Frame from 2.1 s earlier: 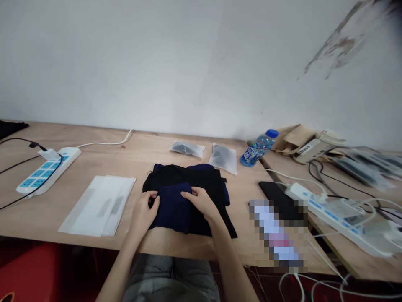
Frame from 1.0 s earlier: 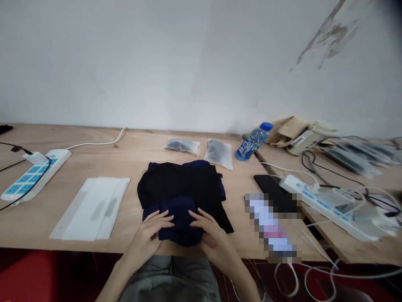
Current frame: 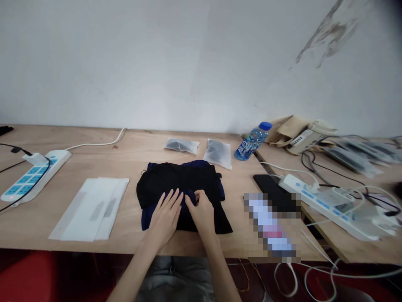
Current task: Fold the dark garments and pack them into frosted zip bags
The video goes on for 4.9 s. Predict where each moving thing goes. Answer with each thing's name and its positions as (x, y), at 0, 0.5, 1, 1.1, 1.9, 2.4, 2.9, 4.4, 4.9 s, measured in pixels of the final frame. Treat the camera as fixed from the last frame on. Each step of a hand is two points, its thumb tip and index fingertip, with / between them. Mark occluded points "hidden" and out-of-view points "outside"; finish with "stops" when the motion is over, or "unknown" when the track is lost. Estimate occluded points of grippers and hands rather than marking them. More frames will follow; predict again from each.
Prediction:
navy garment: (182, 210) (182, 209) (176, 209) (175, 209) (176, 210) (182, 214) (178, 208) (169, 206) (168, 203)
frosted zip bag: (95, 208) (95, 208) (95, 208) (96, 207) (137, 189) (157, 186) (160, 193) (166, 207) (166, 204)
left hand: (178, 209)/(185, 194) (176, 210)/(181, 194) (110, 213)/(104, 205) (104, 215)/(96, 209) (140, 203)/(144, 198) (156, 208)/(162, 193) (164, 221)/(173, 201) (189, 184)/(196, 187) (190, 182)/(191, 185)
right hand: (187, 195)/(191, 197) (183, 191)/(181, 190) (174, 206)/(177, 198) (175, 208)/(177, 200) (183, 212)/(184, 204) (182, 208)/(180, 202) (178, 194)/(179, 197) (189, 191)/(188, 196) (183, 195)/(183, 202)

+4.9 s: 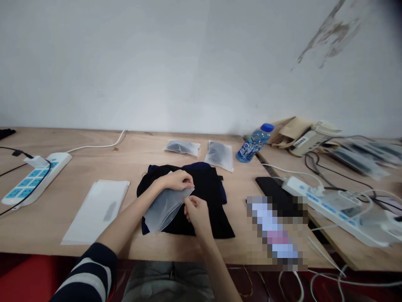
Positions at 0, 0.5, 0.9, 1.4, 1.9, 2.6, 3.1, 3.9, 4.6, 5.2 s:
navy garment: (168, 207) (170, 203) (175, 209) (174, 206) (176, 206) (168, 164) (145, 152) stops
frosted zip bag: (166, 208) (171, 203) (175, 209) (174, 205) (175, 205) (170, 163) (145, 152) stops
black garment: (202, 190) (202, 190) (202, 190) (202, 190) (202, 190) (202, 190) (202, 190) (187, 201) (187, 210) (185, 225)
left hand: (191, 186)/(192, 188) (163, 162)/(162, 167) unknown
right hand: (184, 198)/(184, 206) (202, 201)/(204, 214) (206, 189)/(207, 199) (181, 210)/(175, 195) (195, 201)/(197, 194) (194, 154)/(191, 160) (169, 156)/(171, 153) (218, 171)/(211, 169) (233, 207)/(227, 203) (225, 214)/(220, 205)

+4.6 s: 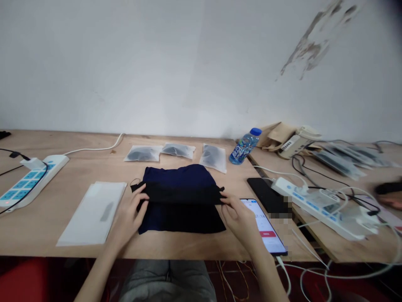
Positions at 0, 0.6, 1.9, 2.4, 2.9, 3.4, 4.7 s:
black garment: (182, 205) (180, 217) (172, 215) (164, 215) (161, 216) (157, 213) (174, 210)
left hand: (145, 202)/(148, 198) (141, 209)/(146, 199) (225, 228)/(207, 214) (195, 205)/(193, 206) (179, 201)/(177, 199) (193, 206)/(186, 204) (170, 202)/(175, 189)
right hand: (225, 205)/(220, 202) (218, 211)/(214, 203) (206, 193)/(206, 195) (213, 201)/(203, 202) (181, 243)/(177, 223) (191, 229)/(186, 232) (186, 209)/(180, 197)

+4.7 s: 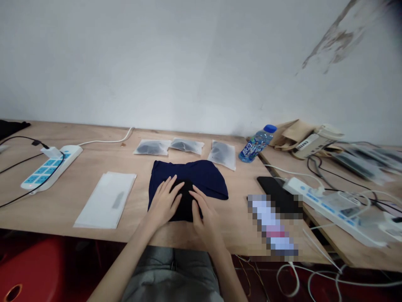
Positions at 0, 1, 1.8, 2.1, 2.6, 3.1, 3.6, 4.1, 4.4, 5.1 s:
frosted zip bag: (106, 200) (106, 197) (119, 184) (152, 169) (168, 172) (174, 177) (170, 175) (172, 180) stops
left hand: (178, 195)/(183, 183) (122, 204)/(114, 198) (113, 196)/(113, 187) (149, 185)/(156, 179) (161, 190)/(170, 172) (166, 200)/(177, 179) (165, 203)/(179, 182) (162, 204)/(178, 186) (165, 204)/(181, 186) (167, 207)/(180, 189)
right hand: (194, 202)/(188, 191) (186, 192)/(192, 190) (187, 194)/(189, 185) (194, 196)/(193, 183) (201, 196)/(200, 182) (192, 201)/(185, 185) (190, 192)/(189, 177) (191, 192)/(190, 178) (190, 186)/(190, 177) (191, 186)/(190, 185)

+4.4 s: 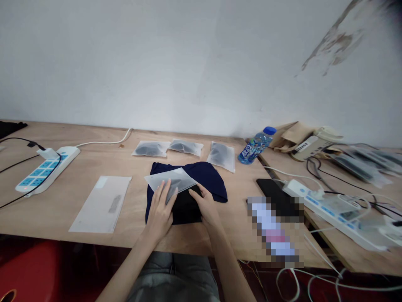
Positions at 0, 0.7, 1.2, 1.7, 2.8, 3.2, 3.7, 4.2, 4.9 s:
black garment: (183, 204) (182, 203) (182, 200) (178, 197) (173, 189) (171, 189) (171, 198) stops
frosted zip bag: (171, 182) (171, 184) (172, 184) (168, 186) (169, 187) (169, 188) (170, 198) stops
left hand: (164, 207)/(180, 189) (166, 210)/(178, 192) (168, 207)/(178, 191) (169, 199)/(173, 200) (167, 206)/(174, 209) (189, 206)/(182, 207) (191, 175)/(191, 178) stops
right hand: (189, 189)/(189, 179) (190, 189)/(189, 188) (196, 192)/(198, 189) (191, 201)/(185, 182) (192, 189)/(183, 190) (191, 185)/(193, 185) (189, 184)/(194, 185) (185, 188)/(182, 186) (189, 179)/(190, 185)

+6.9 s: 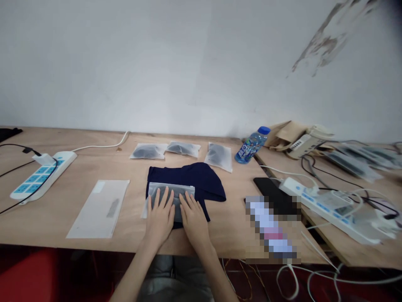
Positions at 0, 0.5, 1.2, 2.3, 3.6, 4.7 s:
black garment: (173, 204) (173, 204) (214, 150) (211, 149) stops
frosted zip bag: (171, 202) (173, 204) (215, 151) (211, 149) stops
navy garment: (187, 179) (187, 179) (187, 179) (174, 204) (180, 205) (171, 208)
left hand: (172, 207)/(175, 191) (157, 206)/(158, 193) (144, 215)/(140, 200) (150, 171)/(152, 169) (137, 221)/(139, 213) (183, 196)/(183, 193)
right hand: (183, 206)/(179, 195) (192, 193)/(192, 198) (227, 153)/(226, 155) (215, 194)/(212, 189) (222, 212)/(221, 210) (197, 188)/(193, 187)

